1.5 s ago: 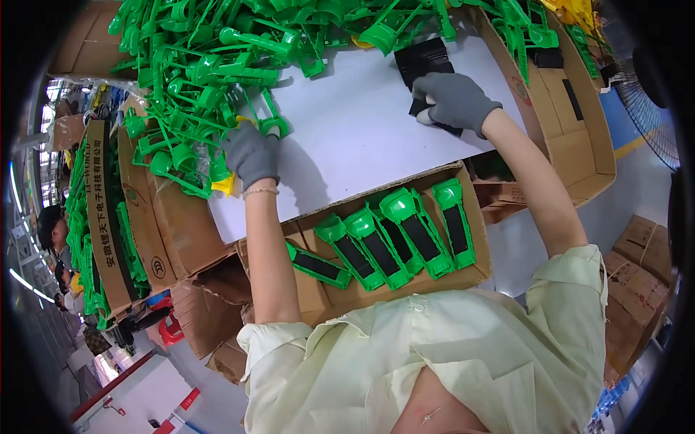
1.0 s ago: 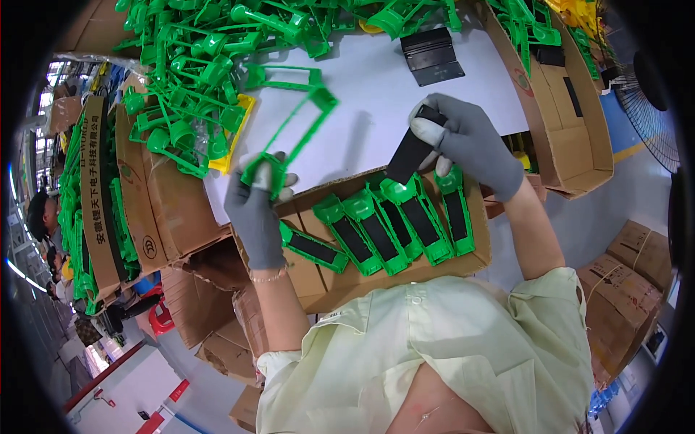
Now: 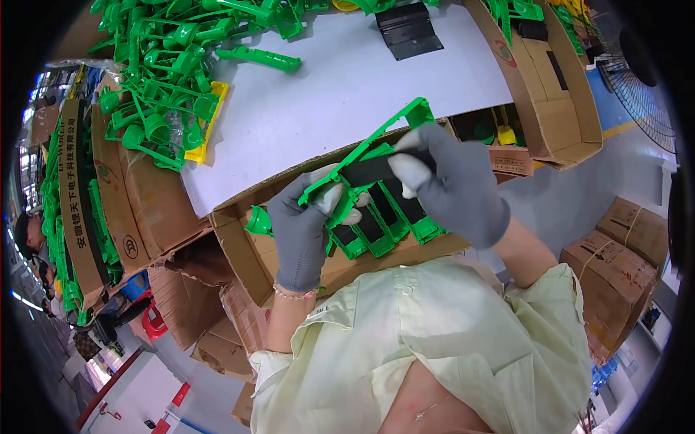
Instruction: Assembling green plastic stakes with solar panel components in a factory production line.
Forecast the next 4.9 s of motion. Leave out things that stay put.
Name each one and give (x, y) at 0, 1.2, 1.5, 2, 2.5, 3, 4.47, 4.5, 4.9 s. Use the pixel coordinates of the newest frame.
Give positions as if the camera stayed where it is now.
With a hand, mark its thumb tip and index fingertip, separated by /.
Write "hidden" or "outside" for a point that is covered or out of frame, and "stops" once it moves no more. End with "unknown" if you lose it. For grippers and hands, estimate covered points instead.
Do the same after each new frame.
green plastic frame: (258, 58) (258, 58) (260, 70) (275, 72) (284, 74) (318, 119) (407, 218) (409, 217) (363, 217)
black rectangular panel: hidden hidden (408, 49) (432, 91) (434, 128) (409, 127) hidden hidden (361, 223)
left hand: (342, 187)/(344, 167) (399, 143)/(392, 108) (230, 73)/(220, 55) (259, 72)/(249, 52) (270, 99)/(265, 88) (299, 153)/(301, 132) (380, 220)/(382, 208) (382, 219)/(382, 207) (342, 208)/(331, 194)
right hand: (393, 163)/(402, 149) (462, 126)/(460, 114) (411, 59)/(401, 43) (419, 80)/(425, 71) (439, 114)/(433, 99) (437, 115)/(430, 108) (431, 219)/(441, 212) (431, 220)/(441, 214) (441, 120)/(444, 98)

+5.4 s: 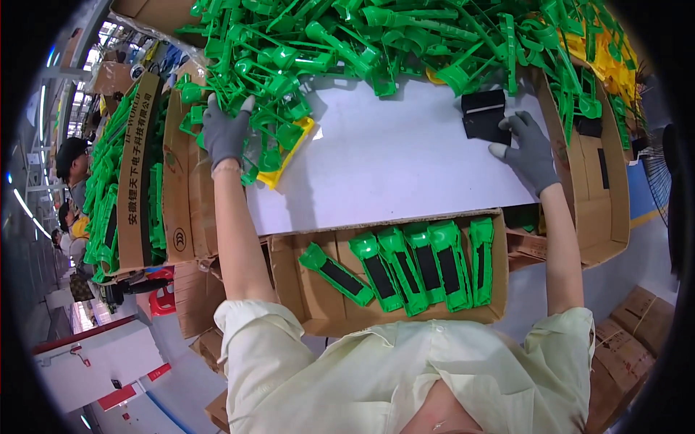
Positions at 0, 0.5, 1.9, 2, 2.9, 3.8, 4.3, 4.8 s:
green plastic frame: hidden hidden (434, 237) (434, 239) (421, 292) hidden hidden hidden
black rectangular panel: hidden (491, 138) (450, 245) (449, 247) hidden hidden hidden hidden
green plastic frame: hidden hidden hidden hidden hidden (388, 112) (403, 154) (431, 227)
black rectangular panel: hidden hidden hidden hidden hidden (478, 133) (501, 177) (446, 237)
yellow plastic frame: (287, 153) (347, 191) (389, 200) stops
tangled bunch of green frames: (255, 125) (324, 83) (312, 91) stops
left hand: (253, 100)/(218, 93) (368, 118)/(343, 96) (399, 248)/(404, 231) (402, 253)/(407, 236) (408, 293)/(404, 284) (380, 115)/(363, 104) (385, 180)/(374, 145) (399, 251)/(402, 228)
right hand: (500, 146)/(507, 129) (501, 146)/(514, 133) (466, 247)/(465, 236) (465, 246)/(467, 237) (444, 300)/(453, 299) (489, 146)/(499, 133) (524, 181)/(519, 174) (470, 231)/(468, 221)

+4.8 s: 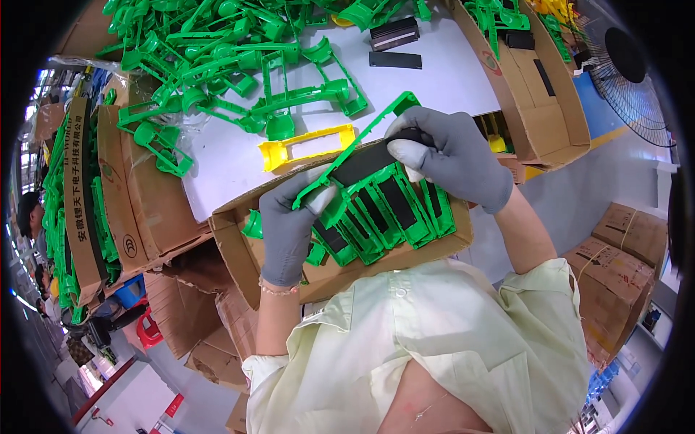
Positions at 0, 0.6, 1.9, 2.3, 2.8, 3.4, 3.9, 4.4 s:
green plastic frame: (354, 155) (361, 181) hidden hidden hidden hidden hidden hidden
black rectangular panel: (371, 159) (372, 184) hidden hidden hidden hidden hidden hidden
green plastic frame: hidden hidden hidden (275, 95) (212, 73) (199, 46) (212, 37) (334, 140)
black rectangular panel: (395, 61) (395, 61) (398, 59) (398, 59) (393, 51) (418, 73) (384, 66) (361, 142)
green plastic frame: hidden hidden hidden hidden (243, 59) (236, 41) (316, 55) (342, 97)
left hand: (330, 192)/(326, 167) (345, 204)/(344, 187) (299, 121)/(279, 104) (288, 90)/(288, 73) (182, 102)/(191, 78) (165, 98)/(178, 60) (181, 89)/(180, 59) (303, 169)/(309, 151)
right hand: (395, 144)/(393, 138) (397, 162)/(419, 114) (427, 71)/(433, 59) (408, 68)/(412, 49) (385, 62)/(385, 48) (423, 62)/(426, 50) (402, 61)/(403, 52) (385, 131)/(377, 120)

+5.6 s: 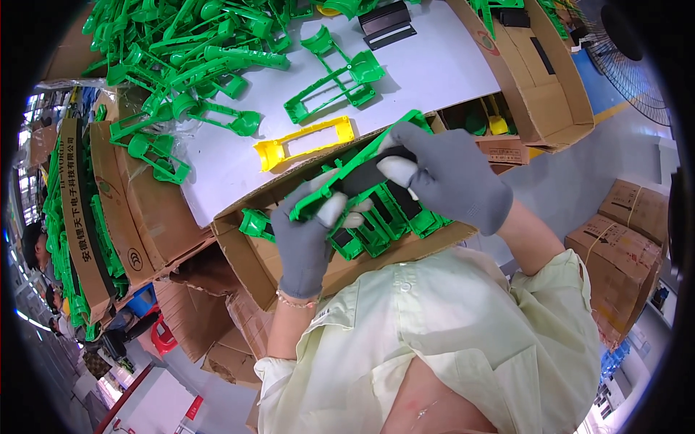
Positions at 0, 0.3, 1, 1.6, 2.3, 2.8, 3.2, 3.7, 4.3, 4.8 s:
green plastic frame: (356, 168) (366, 212) (285, 235) hidden hidden hidden hidden hidden hidden hidden
green plastic frame: (335, 89) (335, 89) (335, 89) (335, 89) (274, 82) (340, 155) (351, 161) (352, 174) (301, 248) (277, 245)
black panel with white stripe: (390, 37) (390, 37) (390, 37) (384, 39) (423, 55) (357, 156) (369, 166) (361, 172) (309, 246) (283, 249)
stack of black panels: (384, 21) (384, 21) (384, 21) (384, 21) (384, 21) (384, 21) (384, 21) (384, 21) (384, 21) (385, 37)
green frame with black panel: (258, 226) (258, 226) (267, 250) (309, 229) stops
left hand: (337, 198)/(338, 172) (343, 226)/(342, 205) (249, 241)/(239, 233) (280, 189)/(265, 178) (260, 73)/(271, 48) (311, 190)/(313, 164) (325, 192)/(331, 175) (339, 200)/(337, 178) (278, 259)/(280, 247) (257, 244)/(238, 229)
right hand: (393, 161)/(395, 146) (400, 179)/(404, 147) (387, 207)/(378, 168) (389, 44)/(380, 30) (411, 54)/(416, 44) (390, 145)/(382, 135) (393, 154)/(393, 144) (380, 159)/(401, 109) (375, 168)/(373, 147) (395, 41)/(394, 27)

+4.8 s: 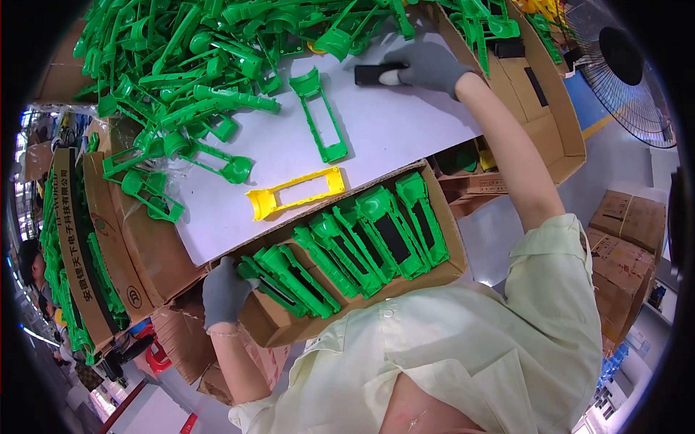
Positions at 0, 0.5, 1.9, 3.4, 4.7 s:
green plastic frame: (271, 286) (260, 298) stops
green plastic frame: (319, 115) (319, 118) (345, 209) (347, 224) hidden
black rectangular panel: hidden hidden (373, 208) (359, 229) hidden
stack of black panels: (378, 74) (376, 92) (394, 99) stops
left hand: (251, 282)/(232, 268) (301, 98)/(298, 68) (320, 239)/(322, 214) (333, 247)/(333, 225) (236, 162)/(206, 169)
right hand: (388, 79)/(387, 63) (382, 104)/(375, 82) (391, 198)/(390, 187) (392, 184)/(410, 162) (394, 122)/(389, 105)

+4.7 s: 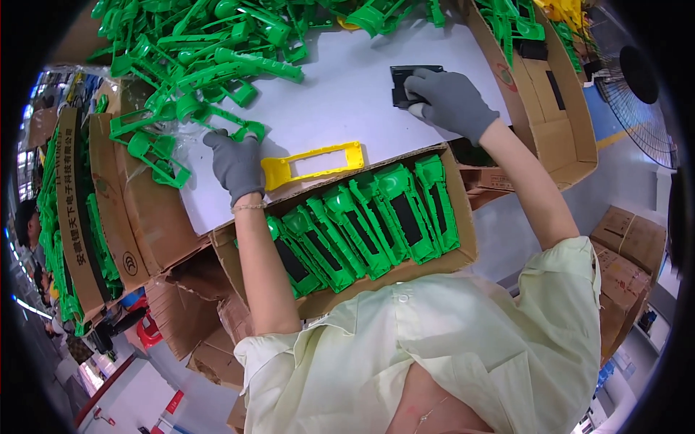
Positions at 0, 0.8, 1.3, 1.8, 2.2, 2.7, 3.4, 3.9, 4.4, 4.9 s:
green plastic frame: (229, 123) (346, 190) (355, 201) (356, 249) (320, 253) (328, 255) stops
black rectangular panel: (417, 99) (375, 183) (370, 197) (341, 237) (324, 260) (331, 256) stops
green plastic frame: (159, 159) (159, 159) (159, 159) (159, 159) (159, 159) (166, 157) (296, 178) (328, 173) (349, 195) (355, 199)
black rectangular panel: hidden hidden hidden hidden hidden (416, 84) (390, 165) (365, 176) (366, 192) (369, 199)
left hand: (251, 130)/(218, 135) (317, 216)/(319, 191) (340, 220)/(341, 199) (336, 257)/(337, 243) (290, 246)/(275, 226) (162, 139)/(131, 139) (273, 202)/(257, 172) (305, 198)/(309, 183) (329, 216)/(332, 199) (345, 221)/(343, 200)
right hand: (417, 105)/(414, 88) (391, 176)/(386, 162) (403, 175)/(429, 142) (394, 240)/(399, 230) (413, 103)/(402, 80) (412, 98)/(409, 81) (412, 153)/(418, 148) (386, 167)/(383, 153) (389, 180)/(388, 166) (388, 196)/(394, 172)

